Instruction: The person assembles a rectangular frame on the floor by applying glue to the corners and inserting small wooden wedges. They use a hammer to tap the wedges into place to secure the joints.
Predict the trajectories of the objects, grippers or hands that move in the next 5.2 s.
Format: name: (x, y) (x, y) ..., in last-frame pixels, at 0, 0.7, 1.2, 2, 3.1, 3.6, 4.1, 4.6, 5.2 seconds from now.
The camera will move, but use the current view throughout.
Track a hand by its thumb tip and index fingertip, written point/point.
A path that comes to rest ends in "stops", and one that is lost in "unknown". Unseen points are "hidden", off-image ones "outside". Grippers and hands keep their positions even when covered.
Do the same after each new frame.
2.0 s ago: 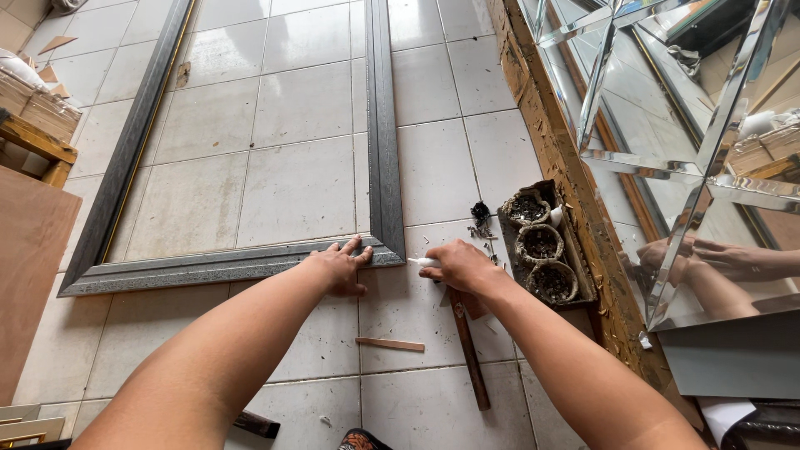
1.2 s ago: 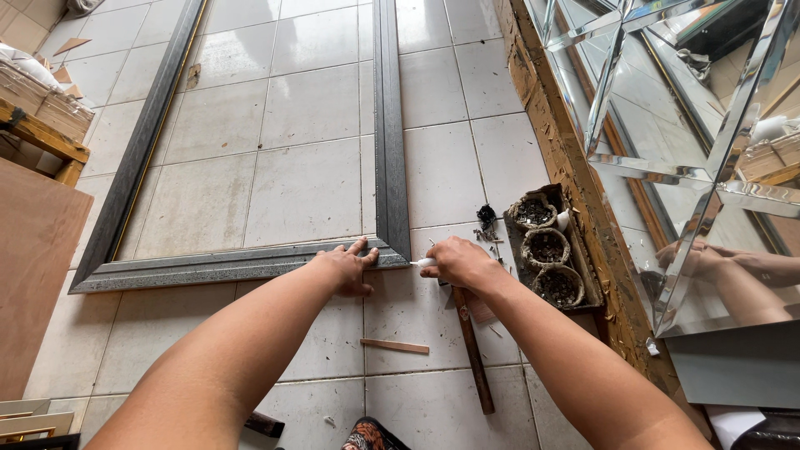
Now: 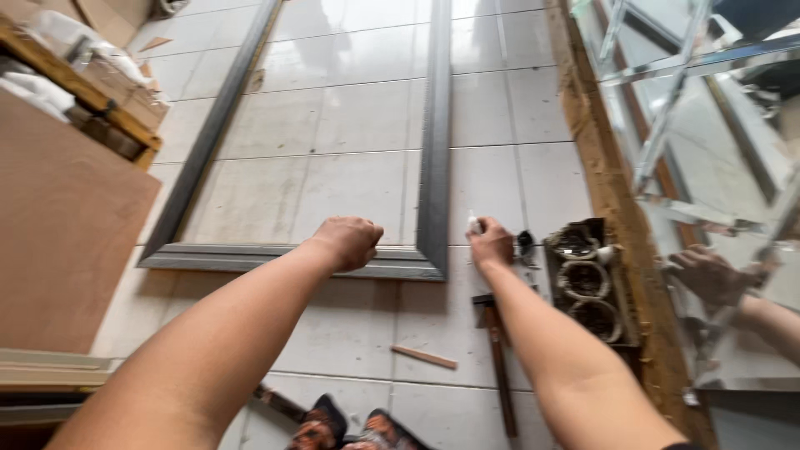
black wedge block tied with a rubber band: (282, 405) (282, 405) (282, 405) (344, 246) (402, 237) (405, 239) (412, 243) (411, 242) (397, 230)
left hand: (375, 253)/(369, 248) (327, 278)/(345, 247) (254, 350)/(262, 327) (349, 243)/(346, 232) (376, 230)/(388, 226) (390, 233)/(400, 237) (403, 239)/(413, 243) (400, 238)/(411, 233) (459, 290)/(478, 275)
right hand: (469, 230)/(475, 221) (479, 237)/(493, 217) (263, 339)/(276, 316) (339, 233)/(344, 235) (438, 237)/(454, 251) (432, 245)/(450, 249) (433, 244)/(450, 249) (446, 250)/(455, 254) (517, 282)/(514, 277)

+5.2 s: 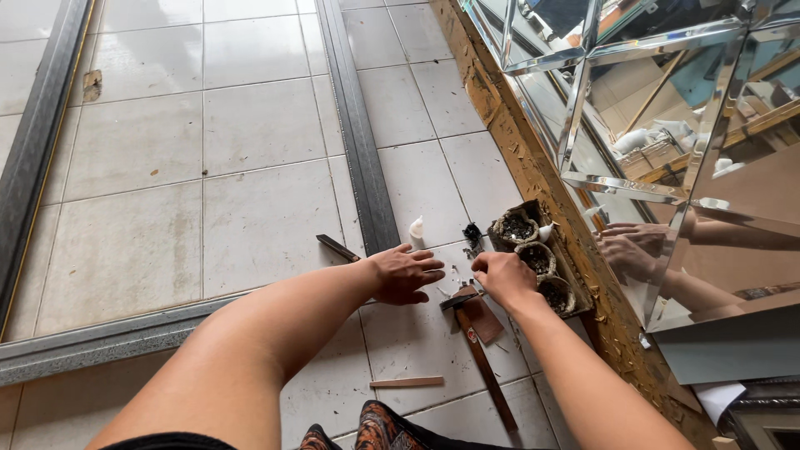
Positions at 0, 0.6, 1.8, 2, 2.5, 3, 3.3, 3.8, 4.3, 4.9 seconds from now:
left hand: (424, 299)/(437, 278) (382, 301)/(393, 276) (337, 330)/(359, 289) (335, 331)/(356, 288) (339, 330)/(358, 289) (336, 325)/(358, 289) (330, 323)/(354, 291) (330, 318)/(358, 290) (336, 315)/(363, 286) (337, 316)/(364, 285)
right hand: (477, 276)/(471, 272) (435, 263)/(429, 255) (369, 264)/(362, 261) (366, 265)/(359, 262) (370, 265)/(363, 259) (368, 254)/(361, 248) (356, 262)/(359, 261) (371, 260)/(373, 253) (379, 265)/(366, 254) (378, 267)/(360, 245)

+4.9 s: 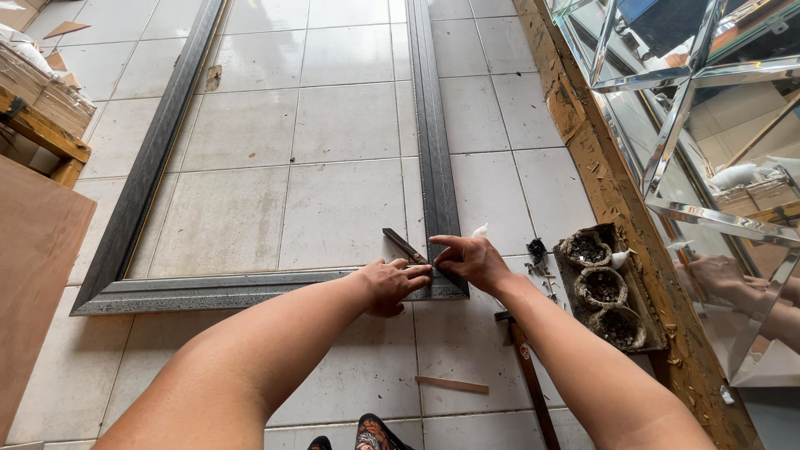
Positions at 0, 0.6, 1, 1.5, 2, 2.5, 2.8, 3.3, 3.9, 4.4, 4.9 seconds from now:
left hand: (397, 306)/(426, 281) (397, 305)/(425, 283) (397, 305)/(427, 282) (398, 304)/(422, 280) (375, 292)/(392, 274) (382, 292)/(405, 265) (382, 292)/(404, 265) (404, 253)/(416, 252) (423, 257)/(424, 237) (423, 244)/(416, 230) (427, 248)/(424, 239)
right hand: (442, 266)/(428, 241) (441, 264)/(429, 242) (441, 264)/(430, 237) (442, 251)/(435, 241) (418, 253)/(423, 252) (418, 242)/(421, 249) (420, 246)/(422, 253) (450, 236)/(440, 225) (442, 241)/(436, 233) (435, 245)/(432, 237) (436, 253)/(431, 248)

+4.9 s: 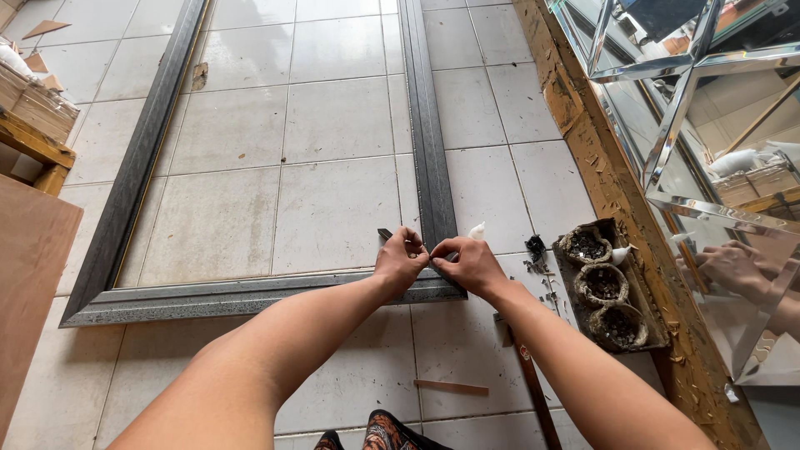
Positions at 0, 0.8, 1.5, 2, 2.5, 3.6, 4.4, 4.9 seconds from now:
hammer with a wooden handle: (530, 379) (530, 379) (528, 382) (523, 317) (475, 306) stops
left hand: (425, 255)/(422, 246) (425, 270)/(426, 269) (427, 270)/(427, 271) (427, 268)/(425, 271) (427, 268)/(425, 269) (396, 304)/(414, 275) stops
right hand: (434, 261)/(430, 255) (434, 262)/(434, 259) (496, 334)/(523, 322) (496, 285)/(504, 277) (457, 286)/(444, 256) (459, 286)/(441, 252) (451, 290)/(435, 247) (457, 287)/(447, 253)

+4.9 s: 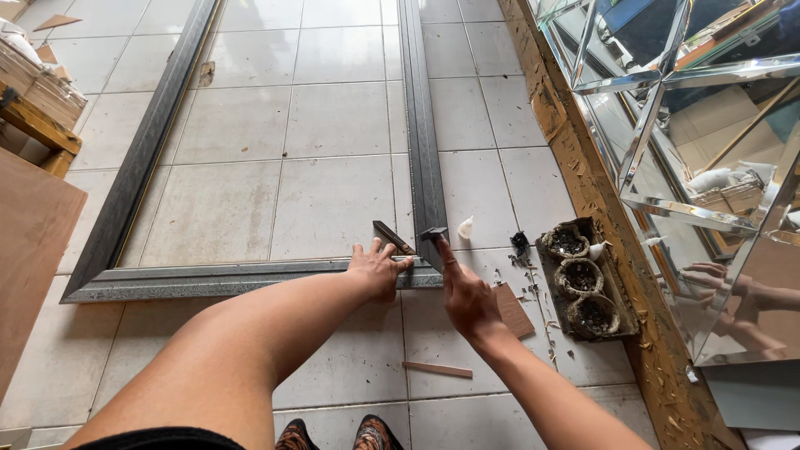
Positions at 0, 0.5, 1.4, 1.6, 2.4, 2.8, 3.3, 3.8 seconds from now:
right hand: (449, 270)/(440, 239) (443, 273)/(436, 240) (446, 273)/(429, 242) (446, 276)/(427, 249) (451, 274)/(430, 249) (453, 276)/(430, 250) (445, 270)/(426, 243) (454, 281)/(427, 254)

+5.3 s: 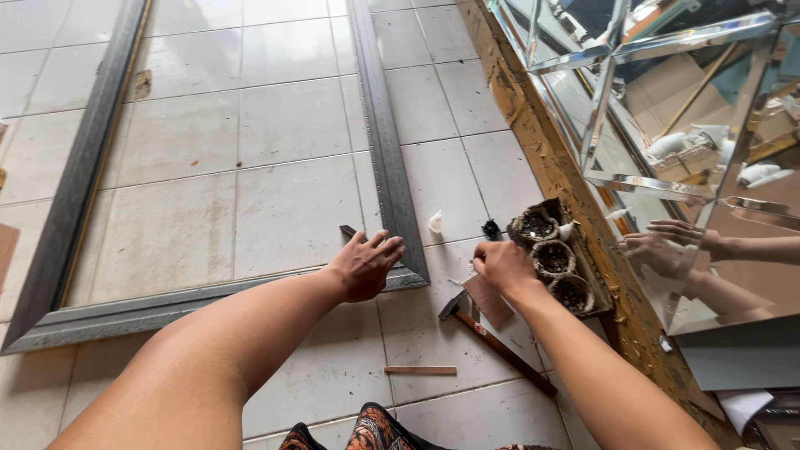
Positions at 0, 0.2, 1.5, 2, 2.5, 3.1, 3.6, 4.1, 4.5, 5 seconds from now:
hammer with a wooden handle: (496, 346) (496, 346) (496, 346) (496, 346) (496, 346) (496, 346) (496, 346) (487, 322) (433, 316) (427, 297)
left hand: (377, 278)/(399, 251) (354, 281)/(378, 254) (377, 291)/(391, 260) (359, 293)/(380, 263) (361, 291)/(382, 262) (362, 291)/(382, 262) (363, 295)/(384, 263) (368, 292)/(381, 262) (365, 291)/(381, 259) (360, 280)/(378, 261)
right hand: (474, 263)/(473, 263) (454, 248)/(453, 246) (426, 245)/(423, 243) (394, 251)/(390, 248) (396, 252)/(392, 250) (396, 253)/(391, 249) (434, 267)/(443, 266) (463, 297)/(468, 302) (416, 272)/(399, 248) (408, 267)/(394, 244)

